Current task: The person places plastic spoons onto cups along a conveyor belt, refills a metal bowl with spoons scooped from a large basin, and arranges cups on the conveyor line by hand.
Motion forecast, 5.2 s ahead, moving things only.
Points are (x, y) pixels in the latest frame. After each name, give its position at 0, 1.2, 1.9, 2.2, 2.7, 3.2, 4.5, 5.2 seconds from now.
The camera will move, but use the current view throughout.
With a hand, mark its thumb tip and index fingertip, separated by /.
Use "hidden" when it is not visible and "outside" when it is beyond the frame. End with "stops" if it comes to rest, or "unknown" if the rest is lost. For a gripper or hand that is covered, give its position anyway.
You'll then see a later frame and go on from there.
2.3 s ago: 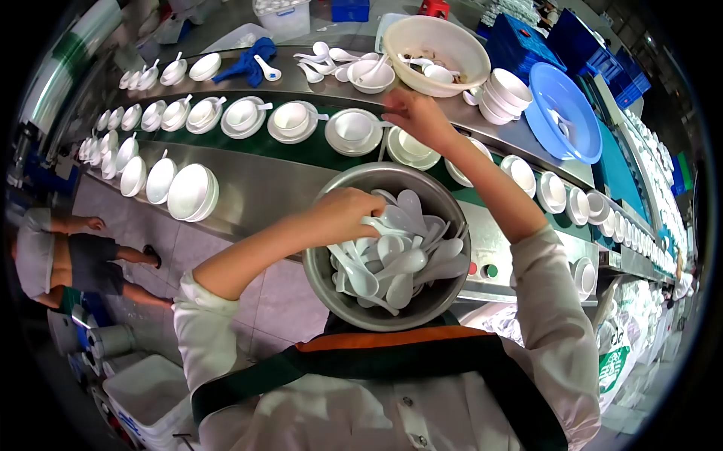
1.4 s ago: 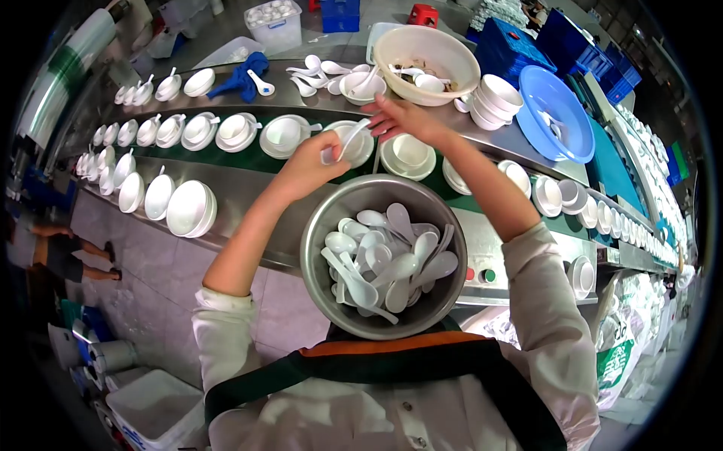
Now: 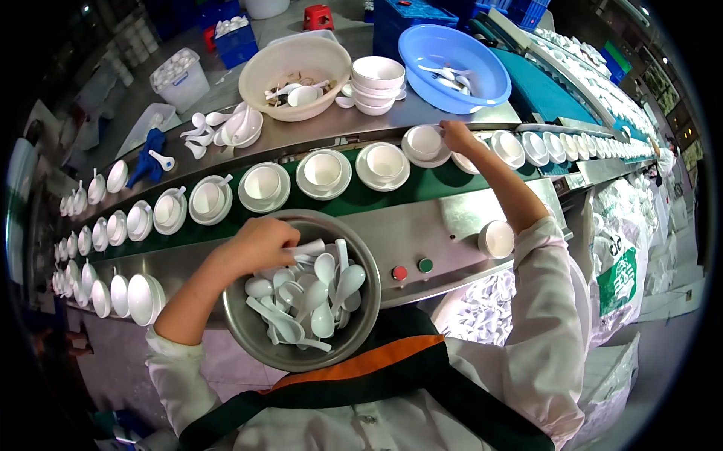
white plastic spoon: (305, 249) (209, 200) (218, 234) (218, 234) (194, 234) (177, 165) (241, 174) (137, 207)
white plastic spoon: hidden (275, 256) (195, 172) (186, 176) (164, 186) (189, 188) hidden hidden
white plastic spoon: hidden hidden hidden hidden hidden hidden (174, 157) (117, 216)
left hand: (289, 264)/(287, 251) (211, 195)/(206, 185) (251, 312)/(249, 305) (214, 284)/(209, 280) (159, 175)/(161, 171) (188, 194)/(189, 184) (190, 160)/(186, 157) (273, 278)/(273, 260)
right hand: (439, 132)/(439, 127) (298, 257)/(290, 246) (199, 174)/(202, 174) (184, 185)/(191, 175) (224, 231)/(226, 228) (198, 160)/(196, 157) (261, 169)/(262, 159) (251, 179)/(250, 177)

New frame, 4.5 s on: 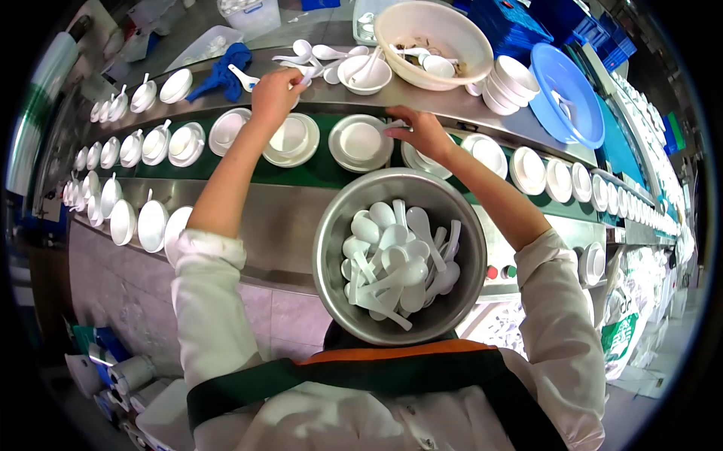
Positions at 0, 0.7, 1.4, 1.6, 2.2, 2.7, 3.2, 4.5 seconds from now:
white plastic spoon: (382, 127) (264, 127) (264, 127) (264, 127) (264, 127) (264, 127) hidden hidden
white plastic spoon: (305, 78) (215, 131) (215, 131) (215, 131) hidden hidden hidden hidden
white plastic spoon: hidden (407, 163) (344, 132) (344, 132) (344, 132) (344, 132) hidden hidden
white plastic spoon: hidden (395, 228) (373, 213) (376, 105) (343, 123) (343, 123) (343, 123) hidden
white plastic spoon: hidden hidden hidden (407, 219) (424, 119) (378, 131) hidden hidden
white plastic spoon: hidden hidden hidden hidden hidden (387, 222) (390, 101) (394, 127)
white plastic spoon: hidden hidden hidden hidden hidden hidden (463, 113) (440, 129)
left hand: (304, 88)/(299, 82) (389, 252)/(393, 232) (355, 186)/(373, 185) (353, 99)/(354, 96) (383, 230)/(393, 215) (370, 251)/(369, 248) (394, 109)/(385, 103) (378, 111)/(374, 111)
right hand: (391, 127)/(393, 117) (432, 145)/(428, 142) (418, 252)/(407, 234) (411, 255)/(406, 230) (416, 94)/(408, 91) (413, 195)/(408, 189) (489, 117)/(486, 109) (455, 134)/(454, 123)

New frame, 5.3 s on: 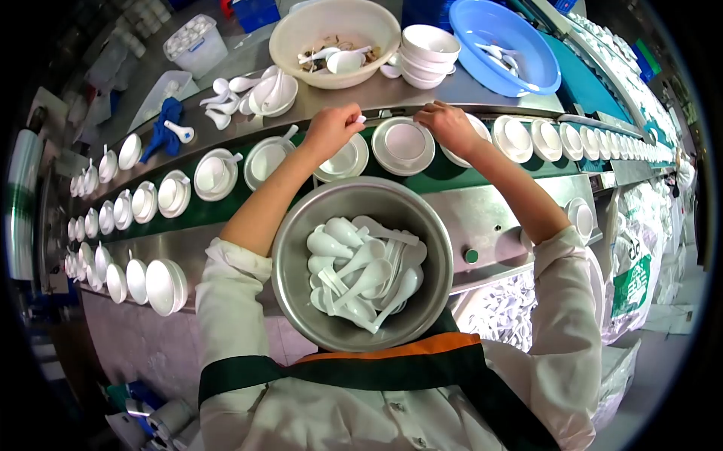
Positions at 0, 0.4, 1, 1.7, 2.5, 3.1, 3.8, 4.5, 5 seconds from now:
white plastic spoon: hidden (375, 227) (416, 119) hidden hidden hidden hidden hidden hidden
white plastic spoon: hidden (354, 235) (347, 216) (390, 106) (355, 146) hidden hidden hidden hidden
white plastic spoon: hidden hidden hidden (411, 120) (421, 100) (423, 135) hidden hidden hidden
white plastic spoon: hidden hidden hidden hidden hidden hidden (408, 136) (337, 113) (329, 120)
white plastic spoon: hidden hidden hidden hidden hidden hidden (312, 252) (305, 134) (308, 148)
left hand: (363, 126)/(356, 119) (342, 244)/(352, 229) (335, 232)/(329, 223) (391, 126)/(378, 112) (356, 173)/(355, 140) (341, 262)/(330, 249) (350, 237)/(345, 247) (332, 100)/(328, 117) (331, 87)/(331, 110)
right hand: (431, 123)/(425, 116) (404, 238)/(396, 232) (418, 125)/(412, 115) (430, 105)/(420, 87) (429, 100)/(424, 95) (384, 242)/(369, 219) (413, 138)/(400, 123) (342, 128)/(335, 95) (365, 111)/(371, 95)

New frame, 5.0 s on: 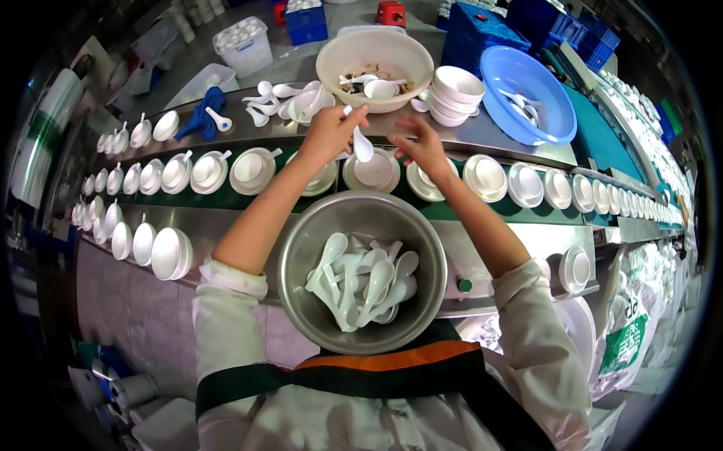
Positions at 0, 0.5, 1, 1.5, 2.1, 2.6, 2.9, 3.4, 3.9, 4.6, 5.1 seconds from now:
white plastic spoon: (359, 139) (361, 166) (361, 166) (361, 166) hidden hidden hidden hidden hidden hidden hidden
white plastic spoon: hidden (415, 145) (394, 163) (394, 163) (394, 163) (394, 163) hidden hidden hidden hidden hidden
white plastic spoon: hidden hidden (371, 269) (389, 132) (321, 159) (321, 159) (321, 159) hidden hidden hidden hidden
white plastic spoon: hidden hidden hidden hidden (347, 245) (389, 150) (373, 178) (373, 178) hidden hidden hidden
white plastic spoon: hidden hidden hidden hidden hidden (381, 285) (348, 296) (339, 160) (346, 149) (307, 156) (307, 156)
white plastic spoon: hidden hidden hidden hidden hidden hidden hidden (371, 309) (415, 141) (378, 136) (334, 166)
white plastic spoon: hidden hidden hidden hidden hidden hidden hidden hidden hidden (348, 265) (327, 241)
left hand: (367, 108)/(364, 128) (338, 289)/(349, 267) (332, 275)/(334, 271) (332, 253)/(333, 233) (350, 253)/(344, 235) (373, 283)/(390, 263) (352, 282)/(360, 275) (332, 155)/(333, 151) (327, 146)/(325, 143) (354, 251)/(348, 244) (331, 240)/(328, 236)
right hand: (393, 136)/(400, 123) (401, 144)/(400, 142) (365, 264)/(351, 246) (408, 129)/(404, 127) (357, 251)/(347, 233) (374, 148)/(376, 144) (383, 228)/(368, 203) (396, 303)/(384, 294) (413, 143)/(407, 135) (378, 135)/(373, 132) (359, 144)/(360, 124)

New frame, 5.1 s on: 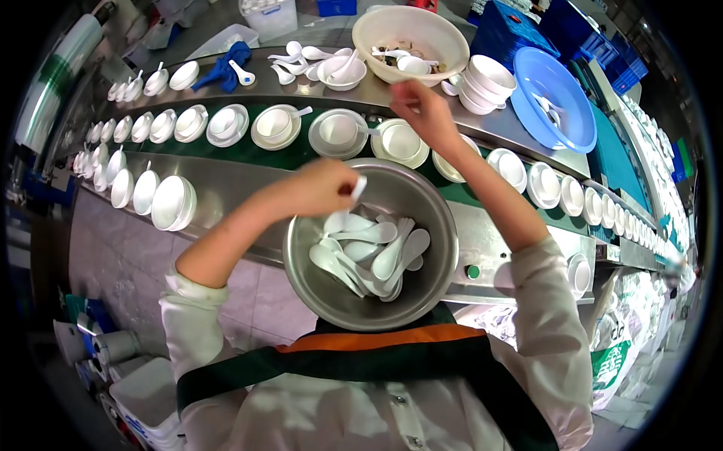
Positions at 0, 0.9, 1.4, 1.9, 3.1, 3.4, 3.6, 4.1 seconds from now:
white plastic spoon: (348, 203) (355, 103) (323, 110) (281, 110) hidden hidden hidden hidden
white plastic spoon: hidden (383, 215) (411, 97) (348, 81) (271, 112) stops
white plastic spoon: hidden hidden hidden hidden (257, 102) (225, 97) hidden hidden
white plastic spoon: hidden hidden hidden hidden (354, 217) (335, 112) (339, 104) (307, 109)
left hand: (350, 203)/(348, 199) (354, 104)/(351, 102) (321, 115)/(320, 108) (351, 89)/(357, 75) (272, 109)/(273, 109) (223, 85)/(225, 88) (225, 97)/(226, 98) (341, 259)/(342, 254)
right hand: (391, 112)/(394, 93) (402, 240)/(396, 232) (420, 95)/(425, 98) (371, 84)/(373, 80) (390, 241)/(386, 232) (368, 110)/(358, 105) (356, 104)/(349, 99) (376, 225)/(372, 212)

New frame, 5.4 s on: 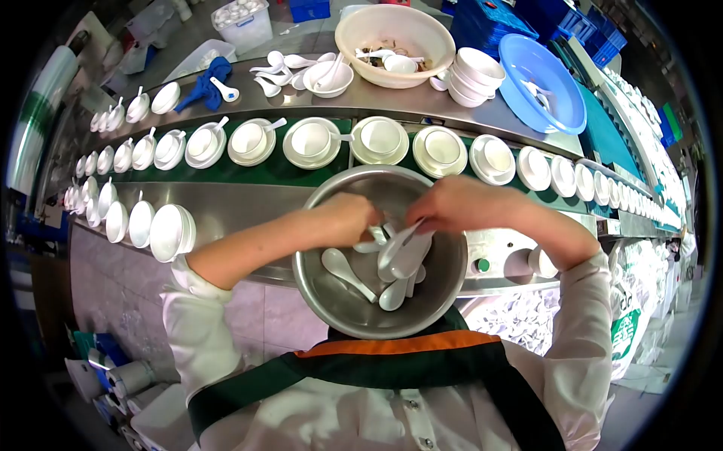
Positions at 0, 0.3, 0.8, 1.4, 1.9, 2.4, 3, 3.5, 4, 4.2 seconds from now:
white plastic spoon: (398, 246) (376, 103) hidden hidden hidden hidden hidden hidden hidden hidden
white plastic spoon: (371, 241) (379, 225) (371, 116) (362, 116) (330, 128) (330, 128) (330, 128) (330, 128) hidden hidden
white plastic spoon: (412, 250) (412, 250) (412, 250) (407, 100) (400, 135) (400, 135) (400, 135) (400, 135) hidden hidden
white plastic spoon: hidden hidden (388, 256) (388, 256) (404, 251) (394, 246) (360, 95) (314, 121) stops
white plastic spoon: hidden hidden hidden hidden hidden (414, 242) (430, 191) (421, 146) (376, 131) (376, 131)
white plastic spoon: (395, 291) (395, 291) (395, 291) (395, 291) (395, 291) (395, 291) (395, 291) (395, 291) (408, 140) (408, 120)
white plastic spoon: (345, 272) (345, 272) (345, 272) (345, 272) (345, 272) (345, 272) (345, 272) (345, 272) (359, 277) (359, 249)
left hand: (368, 239)/(372, 225) (369, 262)/(378, 249) (357, 124)/(366, 139) (353, 126)/(352, 117) (391, 271)/(384, 255) (383, 259)/(376, 246) (351, 88)/(347, 85) (353, 151)/(352, 138) (348, 277)/(351, 269) (375, 257)/(370, 249)
right hand: (427, 229)/(419, 226) (393, 110)/(397, 107) (368, 199)/(364, 177) (428, 104)/(429, 99) (406, 176)/(400, 170) (419, 255)/(413, 239) (437, 178)/(432, 172) (414, 161)/(410, 145) (443, 142)/(437, 134) (421, 124)/(415, 122)

